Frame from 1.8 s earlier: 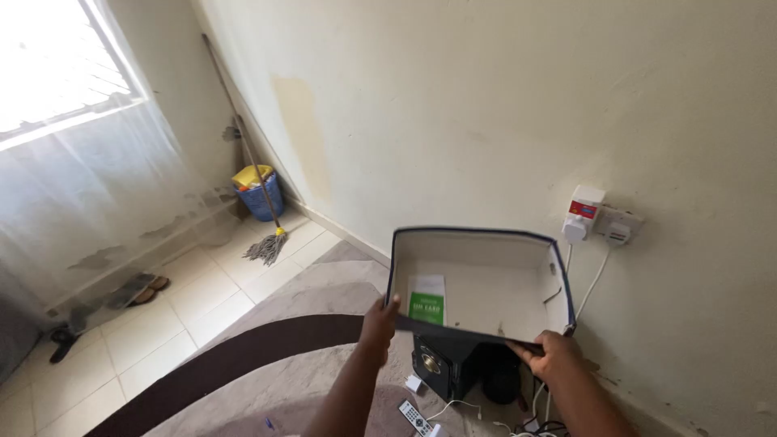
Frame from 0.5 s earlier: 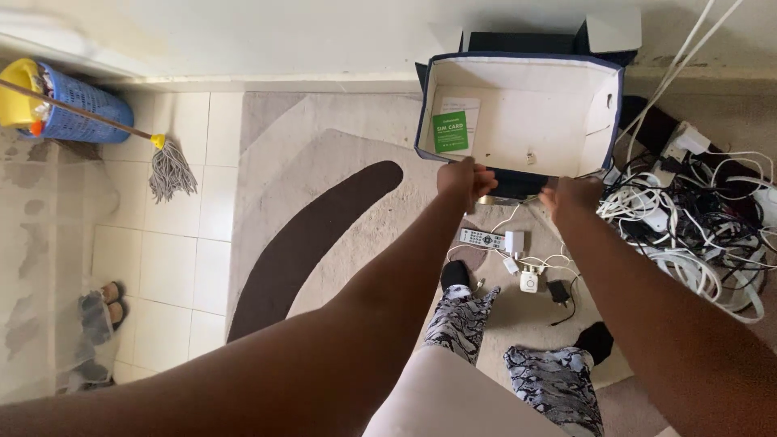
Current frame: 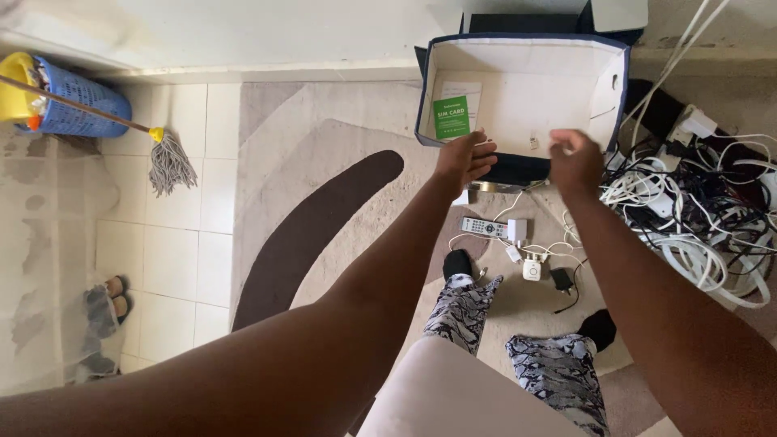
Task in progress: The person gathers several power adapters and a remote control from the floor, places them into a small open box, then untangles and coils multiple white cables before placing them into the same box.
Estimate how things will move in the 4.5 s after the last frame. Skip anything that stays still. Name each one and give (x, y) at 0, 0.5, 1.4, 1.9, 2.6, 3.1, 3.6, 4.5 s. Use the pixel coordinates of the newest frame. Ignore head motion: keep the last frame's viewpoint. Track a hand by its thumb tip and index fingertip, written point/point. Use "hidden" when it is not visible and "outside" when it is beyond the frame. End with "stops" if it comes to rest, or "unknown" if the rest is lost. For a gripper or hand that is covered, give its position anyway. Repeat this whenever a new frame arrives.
black power adapter: (561, 279) (561, 279) (561, 279) (515, 211) (464, 228) (454, 232) (448, 232) (469, 262)
cream rounded plug adapter: (532, 269) (532, 269) (532, 269) (532, 269) (493, 201) (473, 221) (456, 245) (483, 262)
small white two-pin charger: (514, 254) (514, 254) hidden hidden hidden hidden (492, 158) (457, 233)
left hand: (480, 132)/(484, 140) (496, 186)/(505, 184) (483, 209)/(502, 197) (455, 203)/(471, 195) (426, 216)/(463, 191) (416, 224)/(450, 193) (422, 225)/(446, 201) (438, 246)/(446, 224)
right hand: (554, 144)/(553, 135) (651, 179)/(627, 180) (599, 201)/(570, 201) (520, 194)/(532, 173) (491, 188)/(510, 175) (488, 202)/(493, 185) (484, 183)/(489, 172) (509, 207)/(510, 206)

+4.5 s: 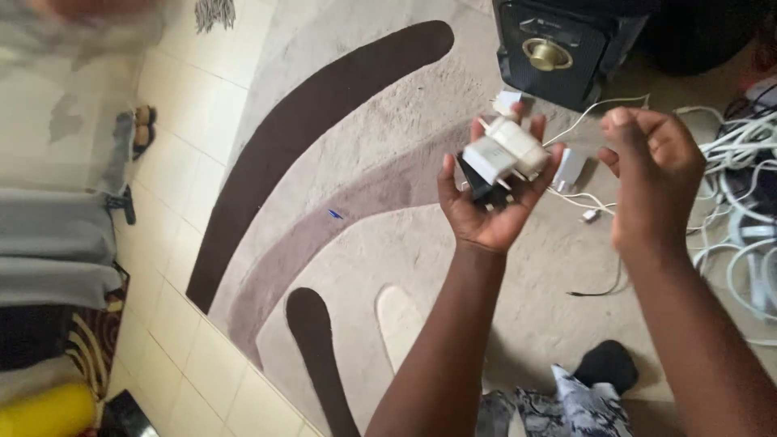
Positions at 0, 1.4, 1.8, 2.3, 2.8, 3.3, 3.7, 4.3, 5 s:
black power adapter: (481, 185) outside outside outside outside outside outside outside outside
cream rounded plug adapter: (518, 146) outside outside outside outside outside outside outside outside
small white two-pin charger: (488, 160) outside outside outside outside hidden hidden hidden outside
large white three-pin charger: (568, 169) outside outside outside outside outside outside outside outside
left hand: (441, 157)/(473, 120) outside outside outside outside outside outside outside outside
right hand: (619, 120)/(620, 125) outside outside outside outside outside outside outside outside

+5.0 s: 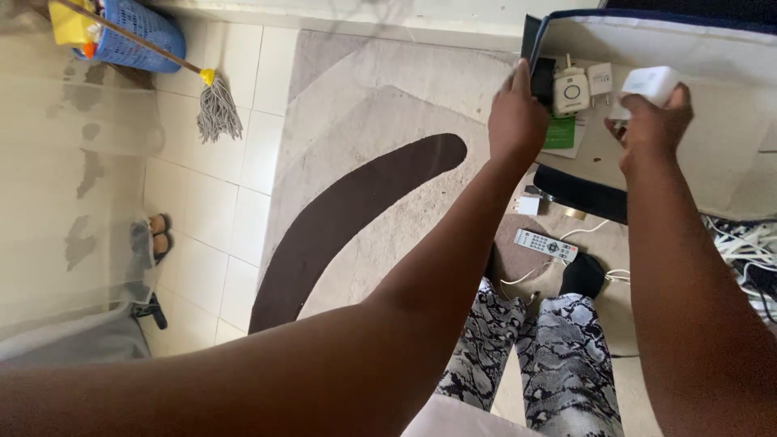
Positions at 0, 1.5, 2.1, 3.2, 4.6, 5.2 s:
large white three-pin charger: (645, 91) (517, 220) (494, 208) (541, 223) (547, 115) (502, 100)
square white three-pin charger: (527, 205) hidden (564, 170) (643, 238) hidden (534, 132)
grey remote control: (546, 245) (565, 194) (517, 254) (648, 414) hidden (624, 107)
left hand: (529, 100)/(520, 57) (506, 207)/(531, 206) (471, 198)/(502, 196) (507, 193)/(562, 191) (549, 80)/(570, 94) (501, 64)/(526, 74)
right hand: (623, 96)/(654, 79) (585, 199)/(592, 181) (555, 177)/(566, 165) (655, 217)/(649, 194) (578, 111)/(570, 89) (619, 163)/(606, 140)

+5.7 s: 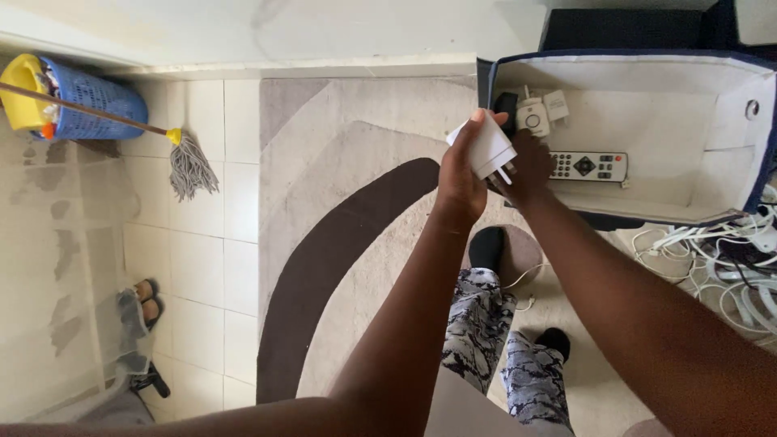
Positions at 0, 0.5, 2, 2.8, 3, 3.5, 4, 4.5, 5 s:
cream rounded plug adapter: (533, 118) (533, 118) (533, 118) (553, 125) (558, 127) (569, 131) (539, 118) stops
small white two-pin charger: (556, 106) (556, 106) (579, 107) (573, 105) stops
large white three-pin charger: (484, 146) (503, 153) (496, 157) (497, 154) (498, 156) (497, 157) (497, 154) (497, 154) (503, 160)
left hand: (476, 117)/(500, 116) (508, 133)/(510, 117) (493, 130)/(510, 133) (493, 128)/(511, 129) (497, 127)/(512, 131) (495, 134)/(513, 135) (494, 130)/(511, 131) (497, 127)/(513, 129) (483, 132)/(513, 125)
right hand: (489, 168)/(516, 150) (537, 151)/(541, 144) (570, 118)/(577, 116) (499, 126)/(516, 104) (501, 129)/(515, 102) (506, 131)/(519, 113) (539, 146)/(571, 131) (573, 118)/(598, 110) (535, 171)/(537, 143)

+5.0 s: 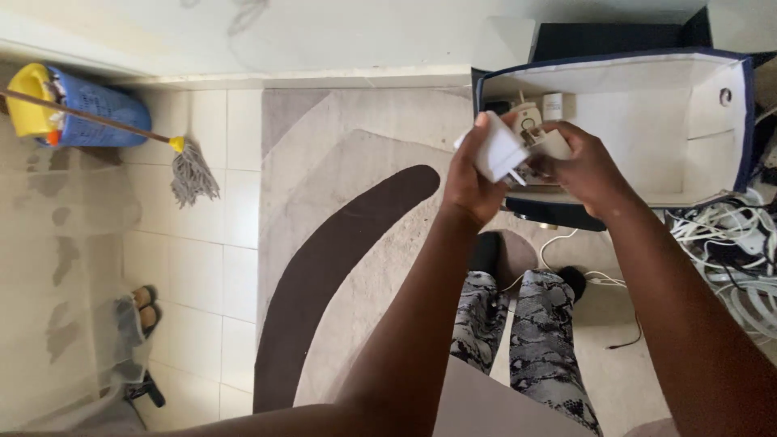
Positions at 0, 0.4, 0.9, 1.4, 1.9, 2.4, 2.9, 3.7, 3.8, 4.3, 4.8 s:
large white three-pin charger: (494, 147) (452, 159) (455, 163) (500, 154) (535, 149) (551, 141) stops
square white three-pin charger: (552, 146) (502, 158) (489, 147) hidden hidden hidden hidden (519, 145) stops
white USB cable: (546, 252) (546, 252) (546, 252) (546, 252) (546, 252) (546, 252) (546, 252) (546, 252) (546, 252) (546, 252) outside
left hand: (475, 122)/(505, 116) (434, 134)/(453, 129) (438, 141)/(450, 138) (501, 129)/(502, 140) (512, 132)/(484, 110) (518, 131)/(486, 108) (524, 136)/(488, 111) (717, 216)/(702, 192) (761, 243)/(745, 225) outside outside
right hand: (527, 161)/(530, 134) (503, 167)/(508, 139) (474, 161)/(514, 144) (524, 140)/(518, 144) (542, 144)/(551, 146) (561, 142)/(559, 150) (563, 135)/(562, 136) (742, 210)/(730, 216) (734, 248)/(726, 249) (697, 242)/(657, 253) (733, 217)/(709, 217)

